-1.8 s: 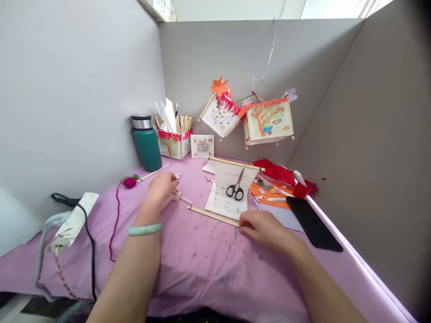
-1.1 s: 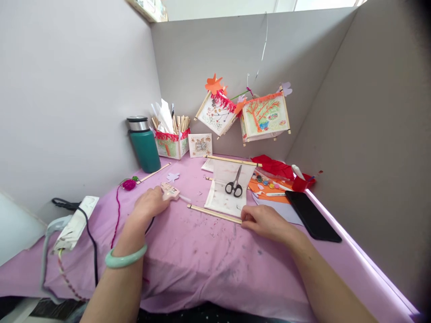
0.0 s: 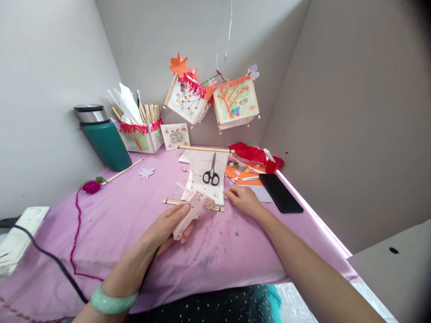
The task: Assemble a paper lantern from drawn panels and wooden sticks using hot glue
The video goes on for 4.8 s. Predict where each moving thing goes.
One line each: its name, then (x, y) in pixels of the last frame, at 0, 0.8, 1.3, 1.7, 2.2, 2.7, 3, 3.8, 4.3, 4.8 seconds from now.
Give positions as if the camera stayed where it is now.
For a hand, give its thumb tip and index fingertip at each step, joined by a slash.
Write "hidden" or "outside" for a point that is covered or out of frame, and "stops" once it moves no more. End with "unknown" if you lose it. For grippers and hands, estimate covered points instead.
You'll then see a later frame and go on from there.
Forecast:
pink hot glue gun: (194, 208) (197, 209) (197, 210) (197, 210) (197, 209) (196, 210) (196, 210) (191, 209) (185, 207) (180, 208)
left hand: (192, 206)/(198, 213) (197, 205)/(202, 213) (196, 206)/(201, 216) (196, 206)/(200, 218) (196, 206)/(198, 213) (197, 206)/(197, 211) (196, 207)/(198, 211) (191, 206)/(191, 213) (185, 207)/(185, 213) (181, 209)/(180, 215)
right hand: (225, 192)/(230, 200) (225, 192)/(229, 199) (225, 193)/(229, 200) (225, 192)/(229, 200) (225, 192)/(229, 200) (226, 198)/(232, 204) (225, 213)/(225, 209) stops

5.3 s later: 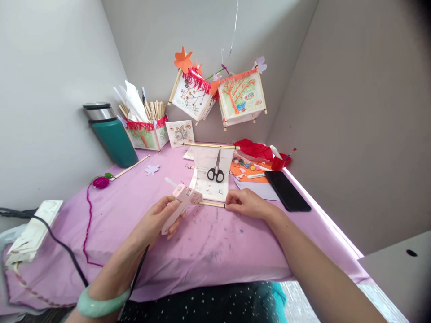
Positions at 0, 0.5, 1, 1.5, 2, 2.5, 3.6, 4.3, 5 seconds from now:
pink hot glue gun: (181, 202) (176, 202) (172, 205) (168, 201) (165, 201) (161, 204) (161, 200) (160, 202) (165, 201)
left hand: (182, 201)/(180, 206) (177, 202)/(175, 207) (172, 204)/(171, 209) (169, 200)/(168, 205) (167, 200)/(165, 204) (163, 202)/(161, 207) (161, 201)/(160, 207) (161, 202)/(159, 207) (168, 201)/(165, 205)

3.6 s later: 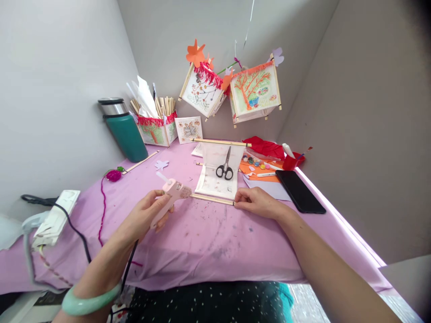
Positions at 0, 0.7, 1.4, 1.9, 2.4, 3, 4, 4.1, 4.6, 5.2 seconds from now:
pink hot glue gun: (171, 195) (170, 196) (175, 196) (180, 197) (191, 198) (211, 203) (202, 200) (198, 199) (184, 196) (172, 195)
left hand: (171, 196)/(170, 201) (171, 196)/(169, 201) (178, 196)/(175, 200) (183, 196)/(179, 199) (193, 196)/(189, 200) (214, 198)/(208, 200) (203, 197)/(199, 199) (199, 197)/(195, 199) (186, 195)/(182, 198) (175, 194)/(173, 197)

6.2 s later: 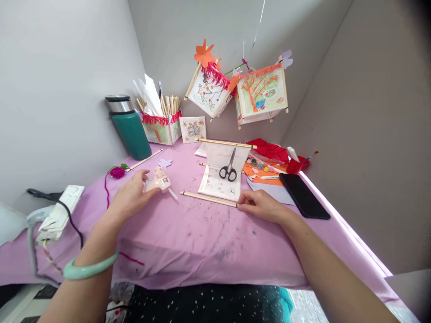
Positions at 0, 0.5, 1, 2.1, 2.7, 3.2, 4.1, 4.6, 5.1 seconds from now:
pink hot glue gun: (156, 183) (140, 190) (140, 190) (140, 190) hidden hidden hidden hidden hidden
black-handled scissors: (229, 169) (229, 169) (228, 168) hidden hidden (275, 193) stops
left hand: (160, 187)/(150, 172) (183, 180)/(183, 181) (206, 145)/(209, 137) (210, 140)/(212, 140) (181, 160)/(187, 149) (174, 188)/(184, 170) (178, 188)/(189, 176) (174, 189)/(183, 180) (171, 191)/(179, 181)
right hand: (241, 208)/(242, 208) (249, 189)/(250, 192) (231, 171)/(232, 169) (238, 184)/(241, 185) (243, 174)/(242, 175) (247, 187)/(245, 187) (247, 190)/(240, 190) unknown

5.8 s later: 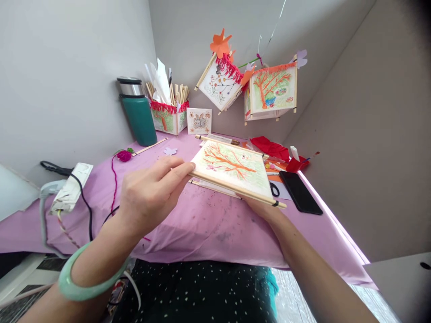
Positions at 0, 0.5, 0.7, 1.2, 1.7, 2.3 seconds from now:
black-handled scissors: (274, 188) (274, 188) (274, 188) (274, 188) (254, 189) (222, 190)
drawn paper lantern panels with wooden sticks: (229, 168) (230, 166) (231, 166) (231, 163) (231, 159) (234, 158)
left hand: (186, 175)/(195, 167) (193, 170)/(199, 163) (192, 171)/(198, 163) (192, 169)/(199, 160) (195, 165)/(202, 157) (197, 164)/(203, 155)

